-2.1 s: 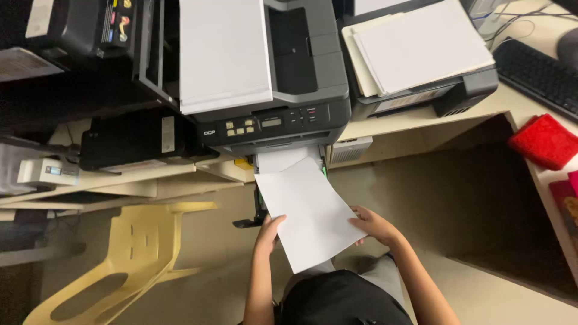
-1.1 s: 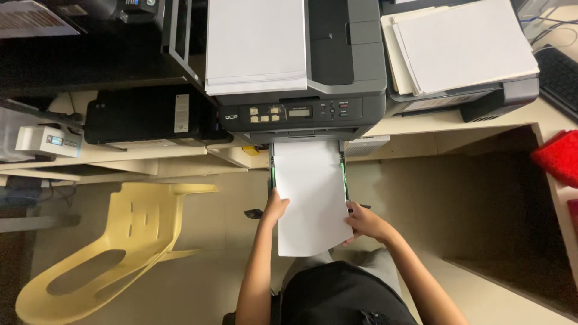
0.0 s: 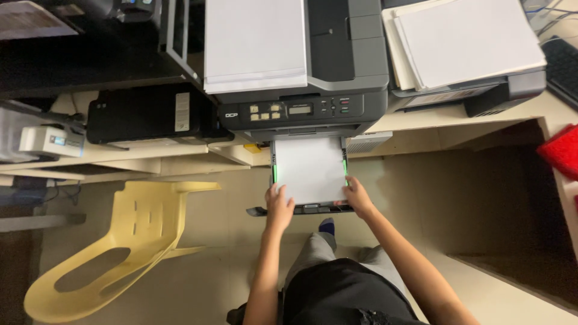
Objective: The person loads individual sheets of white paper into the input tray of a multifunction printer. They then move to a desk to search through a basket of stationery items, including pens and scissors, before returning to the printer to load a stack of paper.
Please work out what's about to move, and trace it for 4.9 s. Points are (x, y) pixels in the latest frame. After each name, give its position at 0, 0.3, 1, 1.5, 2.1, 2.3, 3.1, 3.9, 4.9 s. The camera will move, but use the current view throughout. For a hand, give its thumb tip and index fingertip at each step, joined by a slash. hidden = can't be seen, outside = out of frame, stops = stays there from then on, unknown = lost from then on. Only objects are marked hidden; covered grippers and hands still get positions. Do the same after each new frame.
left hand: (292, 198)/(284, 186) (310, 197)/(310, 188) (311, 195)/(305, 192) (365, 205)/(366, 195) (535, 278)/(542, 274) outside outside outside outside
right hand: (342, 188)/(341, 179) (347, 175)/(350, 166) (342, 190)/(339, 186) (381, 205)/(378, 192) (544, 296)/(555, 286) outside outside outside outside

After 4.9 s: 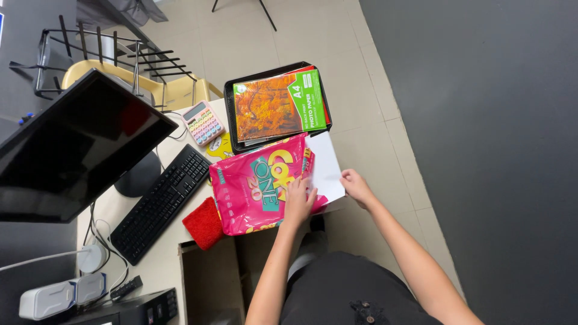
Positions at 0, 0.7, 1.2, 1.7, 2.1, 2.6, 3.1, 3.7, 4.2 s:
thin stack of white paper: (324, 166) (383, 170) (331, 207) (252, 299) outside outside outside outside outside
pink copy paper pack: (266, 184) (257, 178) (238, 182) stops
left hand: (315, 190)/(308, 179) (324, 206)/(319, 196) (326, 229)/(333, 227) (267, 317)/(275, 312) outside outside outside outside outside
right hand: (341, 178)/(340, 176) (438, 194)/(440, 189) (397, 225)/(393, 216) (298, 237)/(292, 223) outside outside outside outside outside

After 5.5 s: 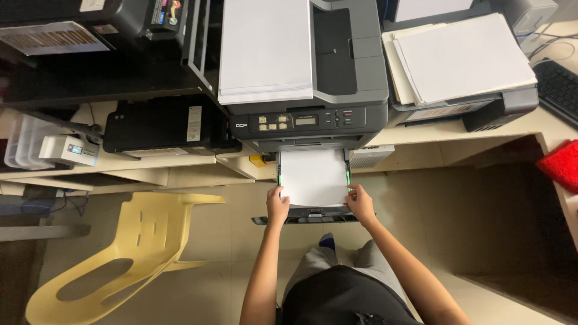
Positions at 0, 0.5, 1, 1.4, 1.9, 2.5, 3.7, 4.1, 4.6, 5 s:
left hand: (288, 196)/(282, 186) (300, 199)/(293, 193) (304, 198)/(297, 198) (303, 204)/(303, 199) (382, 216)/(387, 212) (538, 284)/(544, 285) outside outside outside outside
right hand: (346, 197)/(348, 186) (345, 191)/(344, 184) (346, 200)/(342, 191) (338, 203)/(339, 196) (408, 230)/(413, 211) (564, 318)/outside outside outside outside outside

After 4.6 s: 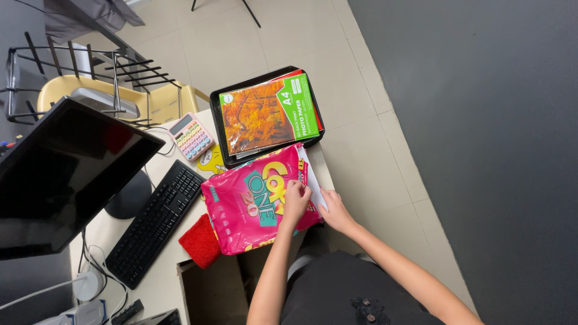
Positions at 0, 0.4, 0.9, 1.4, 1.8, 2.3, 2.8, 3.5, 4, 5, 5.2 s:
thin stack of white paper: (315, 186) (314, 185) (314, 191) (316, 173) (347, 165) (390, 174) (337, 207) (279, 197) (278, 196) (266, 300) outside
pink copy paper pack: (261, 200) (260, 201) (261, 205) (260, 208) (259, 213) (275, 258) stops
left hand: (308, 187)/(303, 190) (308, 189)/(303, 192) (310, 189)/(305, 191) (305, 195)/(301, 189) (302, 196)/(300, 191) (311, 209)/(304, 196) (295, 245)/(288, 234) (255, 233)/(250, 225) (257, 235)/(255, 228) outside outside
right hand: (319, 204)/(320, 188) (318, 203)/(317, 191) (316, 193)/(316, 187) (331, 186)/(330, 180) (400, 175)/(399, 165) (461, 196)/(460, 187) (405, 210)/(399, 195) (326, 190)/(322, 177) (324, 195)/(326, 192) (288, 271)/(288, 268) (273, 309)/(274, 307)

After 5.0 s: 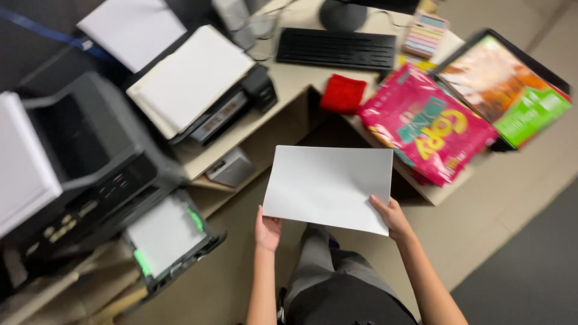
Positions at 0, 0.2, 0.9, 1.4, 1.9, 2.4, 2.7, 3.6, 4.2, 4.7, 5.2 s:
thin stack of white paper: (330, 188) (282, 199) (168, 288) (143, 291) (131, 287) (130, 279) (129, 268) (119, 269) (119, 263) (101, 267) (101, 267)
left hand: (259, 207)/(270, 201) (257, 224)/(268, 215) (193, 283)/(197, 274) (167, 273)/(175, 270) (160, 269)/(153, 265) (164, 263)/(151, 261) (164, 274)/(158, 269) (171, 289)/(166, 279) (174, 276)/(172, 273) (183, 274)/(174, 273) (191, 267)/(183, 258)
right hand: (371, 197)/(367, 197) (333, 196)/(330, 197) (244, 229)/(241, 219) (225, 262)/(226, 257) (217, 272)/(217, 271) (207, 264)/(206, 267) (211, 248)/(209, 249) (213, 246)/(214, 233) (213, 249)/(207, 233) (195, 263)/(200, 259) (202, 261)/(192, 251)

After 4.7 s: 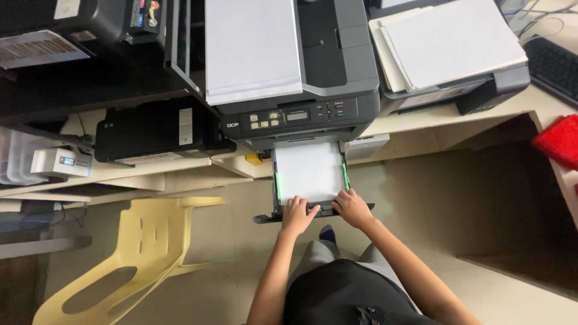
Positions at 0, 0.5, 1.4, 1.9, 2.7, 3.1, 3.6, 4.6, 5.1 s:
pink copy paper pack: outside outside outside outside (566, 204) outside outside outside outside
left hand: (318, 207)/(306, 201) (336, 207)/(333, 195) (535, 290)/(543, 286) outside outside outside outside (570, 269)/outside (574, 263)/outside
right hand: (333, 205)/(337, 203) (359, 210)/(355, 195) (572, 313)/outside outside outside outside outside outside outside

